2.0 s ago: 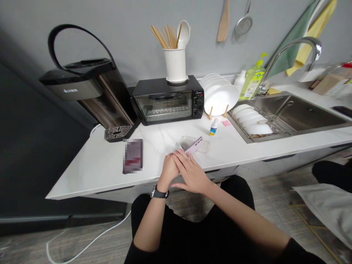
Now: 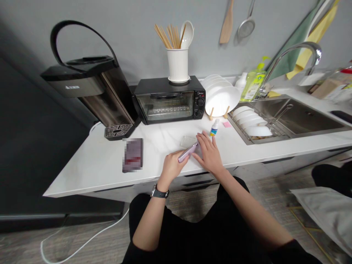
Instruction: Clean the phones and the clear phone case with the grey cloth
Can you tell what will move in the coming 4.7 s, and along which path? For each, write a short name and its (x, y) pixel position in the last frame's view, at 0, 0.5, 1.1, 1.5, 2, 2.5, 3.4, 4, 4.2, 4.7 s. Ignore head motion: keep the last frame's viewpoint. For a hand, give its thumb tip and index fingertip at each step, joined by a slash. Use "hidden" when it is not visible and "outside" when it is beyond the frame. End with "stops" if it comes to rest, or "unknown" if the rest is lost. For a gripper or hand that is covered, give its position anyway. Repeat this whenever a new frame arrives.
grey cloth: (199, 151) (197, 151) (199, 151) (181, 163) (181, 162) (181, 159) (185, 159) (186, 158) (196, 149) (195, 151)
left hand: (188, 156)/(190, 155) (187, 156)/(189, 157) (188, 156)/(190, 155) (183, 159)/(184, 160) (181, 159)/(184, 159) (181, 160)/(183, 162) (181, 157)/(185, 160) (182, 157)/(185, 160) (188, 156)/(189, 156) (188, 157)/(190, 156)
right hand: (190, 155)/(194, 137) (188, 155)/(192, 136) (190, 155)/(194, 136) (173, 178)/(174, 153) (173, 177)/(174, 153) (176, 171)/(176, 149) (180, 151)/(180, 151) (184, 147)/(182, 148) (197, 136)/(193, 137) (196, 138)/(192, 139)

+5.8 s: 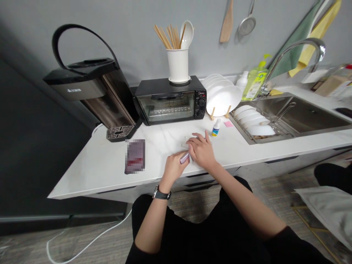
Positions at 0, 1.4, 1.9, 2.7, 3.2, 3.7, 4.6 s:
grey cloth: (191, 157) hidden (194, 156) (198, 147) (183, 153) (181, 158) (198, 149)
left hand: (186, 157)/(189, 158) (185, 154)/(180, 152) (191, 152)/(185, 149) (191, 151)/(191, 147) (192, 156)/(193, 154) (191, 159)/(192, 150) (193, 157)/(191, 153)
right hand: (189, 145)/(185, 145) (205, 142)/(201, 147) (199, 149)/(193, 144) (200, 143)/(195, 136) (182, 148)/(182, 146) (179, 154)/(174, 149) (201, 140)/(194, 140)

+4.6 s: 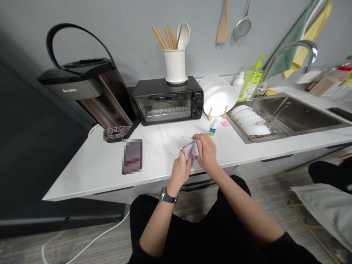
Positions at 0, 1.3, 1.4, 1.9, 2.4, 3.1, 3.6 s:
lilac phone: (189, 151) (191, 152) (191, 152) (190, 160) (189, 151) stops
grey cloth: (195, 149) (196, 145) (197, 145) (182, 156) (189, 147) stops
left hand: (190, 157)/(188, 153) (192, 158)/(190, 154) (192, 157)/(190, 154) (190, 159)/(191, 158) (191, 157)/(189, 151) (189, 160)/(190, 163) (191, 157)/(187, 151)
right hand: (198, 140)/(191, 140) (198, 132)/(198, 147) (202, 131)/(197, 146) (179, 148)/(183, 150) (190, 134)/(190, 145) (177, 144)/(180, 150) (193, 133)/(189, 144)

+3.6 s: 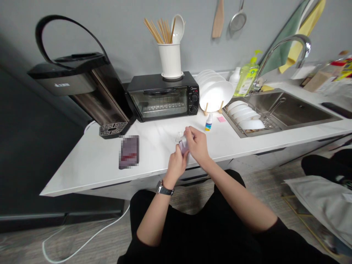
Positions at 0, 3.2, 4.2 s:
right hand: (188, 126)/(185, 138) (170, 147)/(170, 146) (192, 128)/(183, 137)

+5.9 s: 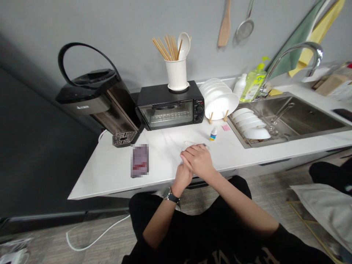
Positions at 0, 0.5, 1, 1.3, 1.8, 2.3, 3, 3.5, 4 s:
grey cloth: hidden hidden (195, 156) hidden hidden hidden (203, 167) (197, 161) (187, 166)
right hand: (182, 155)/(183, 158) (179, 160)/(180, 161) (197, 145)/(188, 152) (180, 160)/(180, 163) (206, 149)/(204, 155) (202, 155)/(197, 156) (195, 161)/(196, 149) (191, 164)/(193, 148) (182, 170)/(184, 152)

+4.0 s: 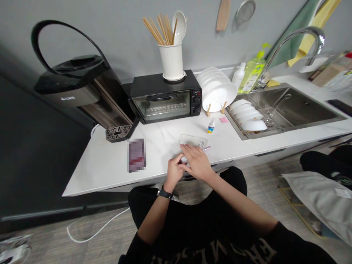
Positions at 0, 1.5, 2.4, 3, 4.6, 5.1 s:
lilac phone: (191, 155) (188, 157) (197, 152) (197, 152) (191, 156) (188, 157)
grey cloth: (185, 159) (192, 155) (180, 163) (180, 163) (201, 152) (193, 157)
right hand: (179, 163)/(181, 145) (184, 162)/(188, 142) (173, 173)/(175, 150) (173, 172)/(175, 150) (197, 155)/(200, 137) (188, 163)/(190, 143)

